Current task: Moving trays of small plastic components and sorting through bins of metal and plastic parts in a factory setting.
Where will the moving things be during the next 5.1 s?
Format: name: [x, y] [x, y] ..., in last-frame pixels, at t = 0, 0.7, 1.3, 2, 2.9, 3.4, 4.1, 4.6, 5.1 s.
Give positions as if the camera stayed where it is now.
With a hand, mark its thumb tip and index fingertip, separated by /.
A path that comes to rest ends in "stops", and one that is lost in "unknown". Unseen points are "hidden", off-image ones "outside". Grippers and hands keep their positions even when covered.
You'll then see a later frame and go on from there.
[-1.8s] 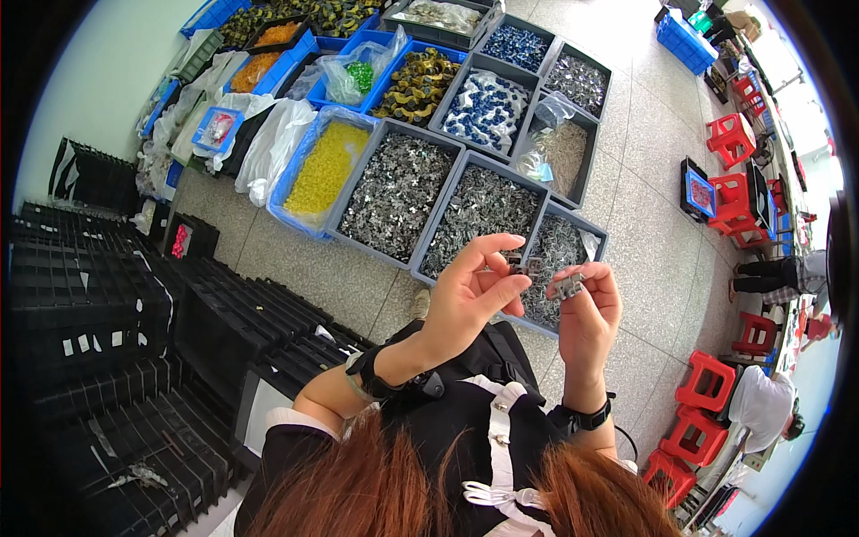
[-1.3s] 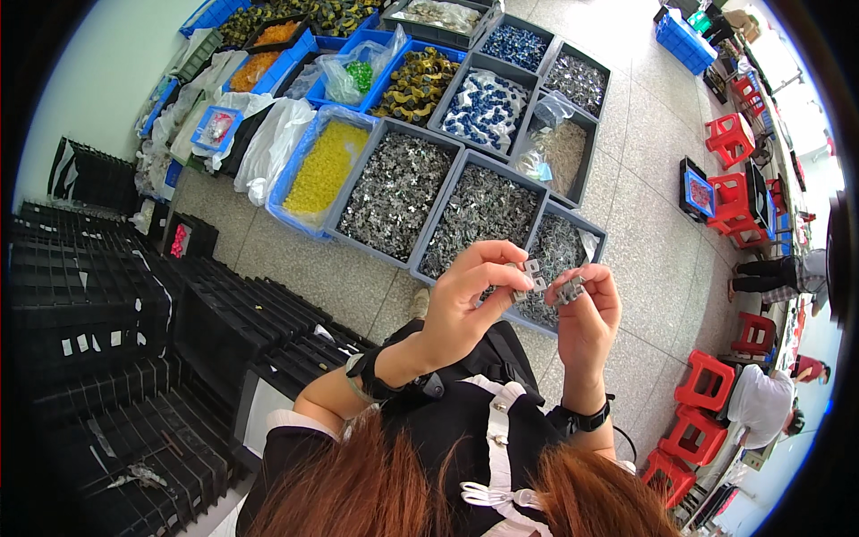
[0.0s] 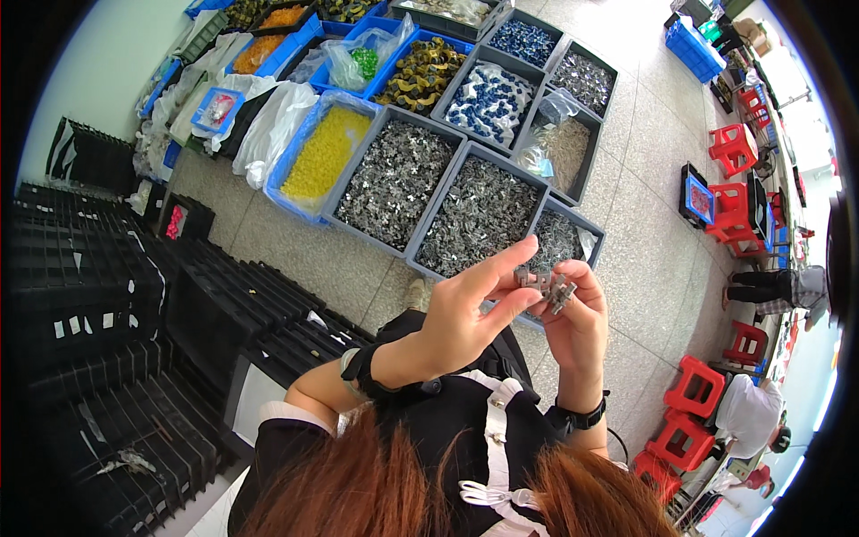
small grey metal bracket: [532, 281] [546, 296] [543, 296] [542, 309] [554, 311] [548, 277] [576, 302] [594, 371] [622, 466]
small grey metal bracket: [560, 293] [570, 298] [558, 294] [565, 302] [568, 311] [559, 279] [581, 305] [593, 384] [617, 471]
left hand: [526, 296]/[529, 243] [540, 317]/[543, 261] [542, 314]/[549, 262] [540, 323]/[540, 291] [540, 322]/[544, 293] [541, 296]/[545, 277] [566, 316]/[574, 298] [591, 373]/[601, 369] [621, 465]/[627, 464]
right hand: [564, 285]/[560, 265] [565, 299]/[554, 269] [562, 292]/[565, 270] [556, 304]/[580, 283] [559, 316]/[574, 304] [558, 292]/[563, 274] [581, 315]/[585, 303] [602, 389]/[603, 379] [620, 477]/[618, 469]

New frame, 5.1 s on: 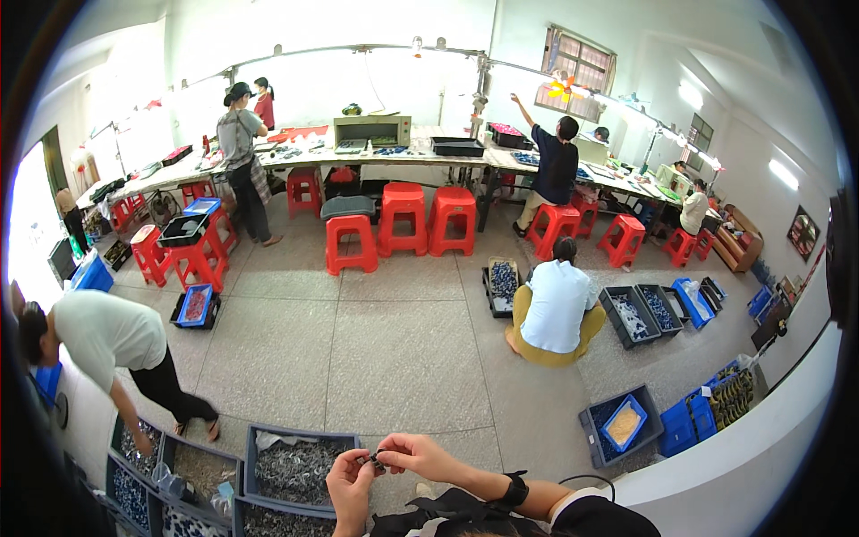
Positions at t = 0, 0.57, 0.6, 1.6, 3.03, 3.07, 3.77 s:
small grey metal bracket: [370, 459] [422, 401] [423, 399] [407, 378] [406, 362] [405, 362] [410, 370]
small grey metal bracket: [378, 462] [428, 402] [428, 400] [426, 382] [418, 365] stops
left hand: [369, 464]/[367, 453] [419, 402]/[418, 394] [416, 398]/[415, 391] [406, 384]/[406, 371] [403, 370]/[401, 356] [402, 371]/[401, 358] [407, 378]/[406, 365]
right hand: [382, 457]/[379, 457] [432, 392]/[428, 396] [434, 390]/[429, 394] [431, 372]/[427, 374] [410, 382]/[424, 356] [410, 382]/[423, 358] [416, 378]/[422, 363]

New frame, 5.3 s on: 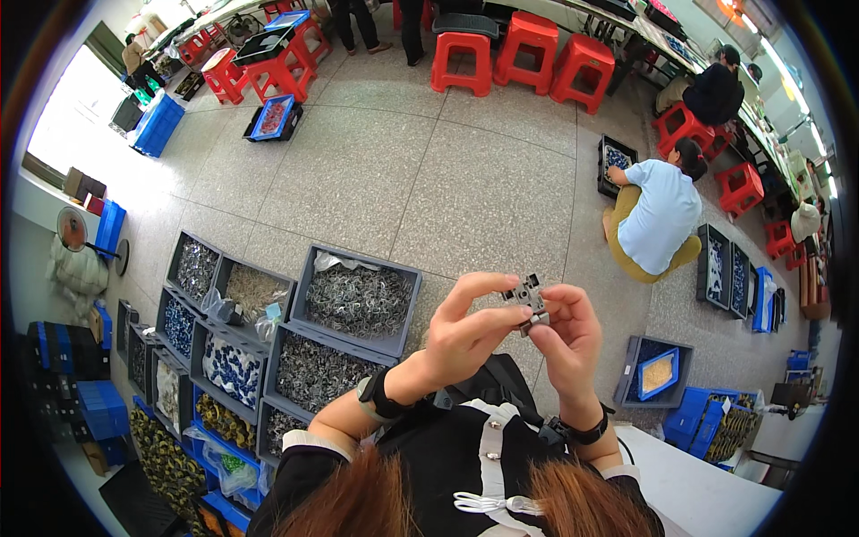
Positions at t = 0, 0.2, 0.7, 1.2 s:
left hand: [512, 318]/[524, 312] [506, 321]/[504, 273] [504, 305]/[513, 290] [515, 311]/[515, 294]
right hand: [536, 337]/[549, 292] [538, 321]/[550, 290] [545, 324]/[550, 294] [546, 304]/[540, 296]

